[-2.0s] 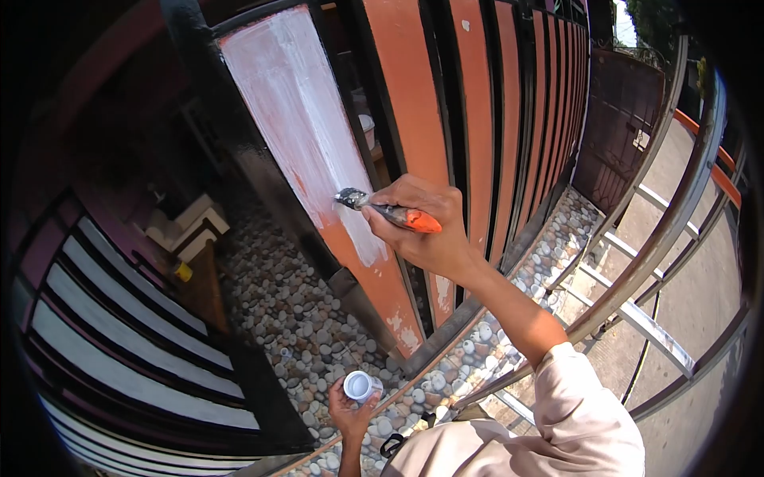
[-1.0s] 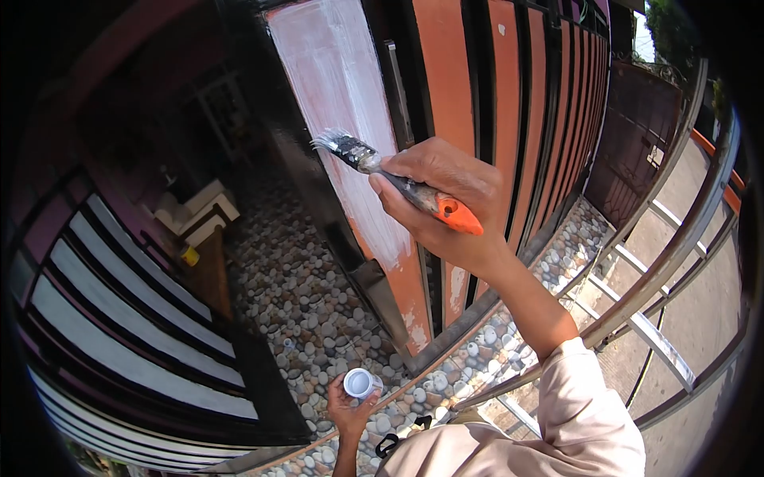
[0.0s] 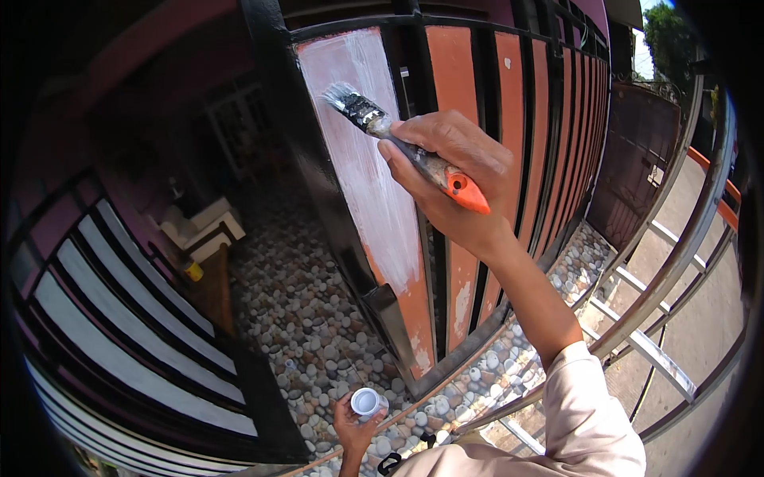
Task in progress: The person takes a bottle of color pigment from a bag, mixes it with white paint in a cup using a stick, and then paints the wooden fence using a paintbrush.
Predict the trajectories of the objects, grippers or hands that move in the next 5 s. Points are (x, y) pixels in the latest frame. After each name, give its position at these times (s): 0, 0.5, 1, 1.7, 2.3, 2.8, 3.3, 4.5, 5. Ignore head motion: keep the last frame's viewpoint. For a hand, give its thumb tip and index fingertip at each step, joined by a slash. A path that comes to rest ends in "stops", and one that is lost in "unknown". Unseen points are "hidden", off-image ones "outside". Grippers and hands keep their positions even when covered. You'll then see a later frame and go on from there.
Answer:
paintbrush with orange-tipped handle: (406, 145) (410, 110) (404, 119) (428, 201) (412, 119) (409, 90) (401, 105) (437, 59) (456, 59)
right hand: (386, 149)/(393, 131) (395, 113)/(401, 97) (388, 120)/(398, 109) (416, 206)/(419, 196) (403, 127)/(411, 116) (402, 91)/(408, 79) (384, 112)/(389, 95) (422, 57)/(430, 50) (438, 53)/(444, 47)

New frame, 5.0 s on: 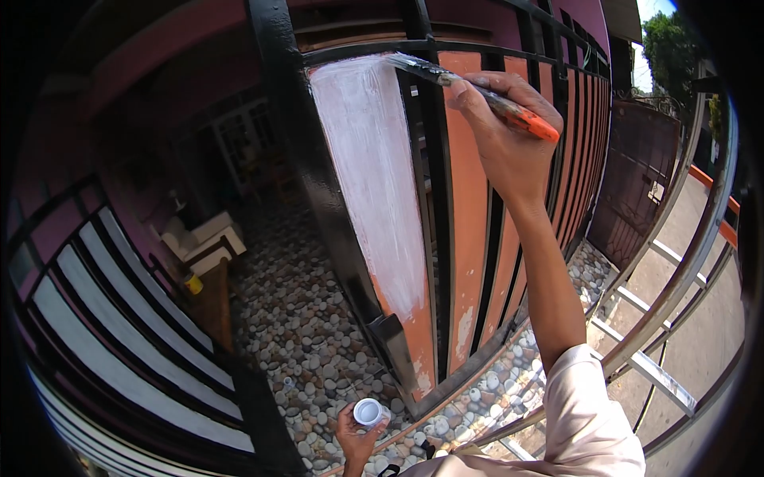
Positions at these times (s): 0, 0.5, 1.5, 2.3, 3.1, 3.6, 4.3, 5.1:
paintbrush with orange-tipped handle: (473, 93) (450, 113) (449, 153) (404, 218) (454, 343) (451, 336) (447, 334) (451, 412)
small white paint cup: (369, 414) (370, 414) (368, 413) (368, 418) (370, 425) (378, 426) (385, 424) (413, 421)
left hand: (385, 421)/(356, 404) (387, 422)/(357, 404) (385, 422)/(356, 404) (385, 426)/(356, 408) (387, 434)/(356, 414) (396, 433)/(366, 414) (402, 430)/(370, 413) (422, 431)/(396, 409)
right hand: (455, 87)/(461, 79) (436, 119)/(443, 108) (434, 154)/(437, 150) (399, 228)/(400, 214) (450, 349)/(453, 341) (449, 343)/(453, 337) (444, 340)/(447, 333) (450, 417)/(450, 406)

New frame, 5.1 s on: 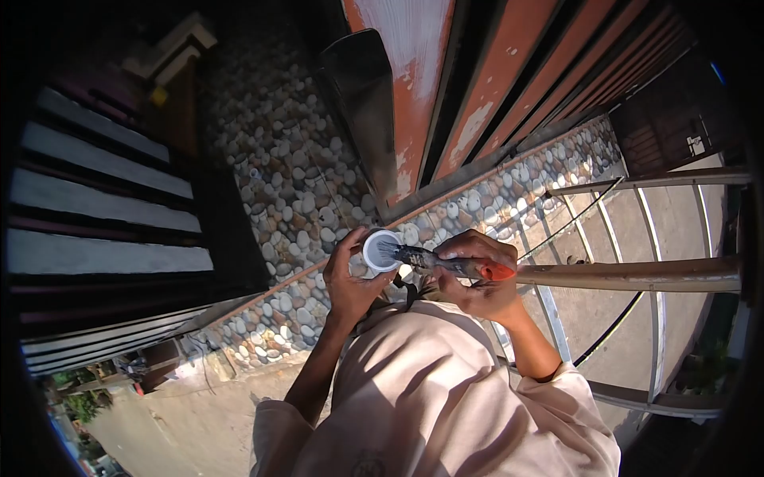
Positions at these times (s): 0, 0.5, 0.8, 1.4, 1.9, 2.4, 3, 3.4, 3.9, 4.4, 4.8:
paintbrush with orange-tipped handle: (444, 262) (410, 262) (407, 265) (435, 251) (449, 255) (465, 227) (430, 191) (451, 126) (449, 153) (444, 141) (447, 169)
small white paint cup: (382, 250) (373, 257) (371, 258) (374, 248) (386, 247) (385, 245) (362, 254) (355, 255) stops
left hand: (392, 267)/(360, 228) (381, 272)/(351, 233) (377, 274)/(348, 234) (388, 265)/(357, 229) (397, 266)/(371, 226) (402, 263)/(373, 223) (383, 269)/(346, 235) (377, 268)/(340, 236) (376, 270)/(339, 238) stops
right hand: (440, 270)/(445, 253) (405, 273)/(407, 254) (399, 271)/(402, 255) (448, 244)/(445, 246) (472, 264)/(468, 253) (472, 249)/(469, 241) (433, 204)/(432, 201) (462, 153)/(457, 146) (456, 171)/(451, 169) (453, 162)/(449, 158) (455, 183)/(451, 185)

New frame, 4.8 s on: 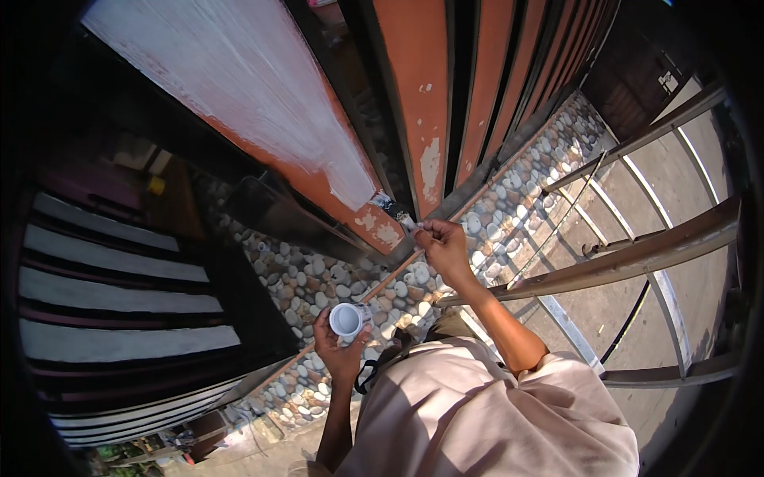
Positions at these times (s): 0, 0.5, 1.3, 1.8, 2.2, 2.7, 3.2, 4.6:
paintbrush with orange-tipped handle: (405, 221) (396, 188) (385, 188) (392, 184) (379, 162) (374, 148) (393, 193) (406, 200)
right hand: (415, 231)/(413, 233) (406, 197)/(404, 199) (408, 216)/(408, 193) (411, 210)/(409, 189) (401, 191)/(400, 167) (395, 181)/(396, 157) (412, 217)/(410, 200) (423, 215)/(423, 203)

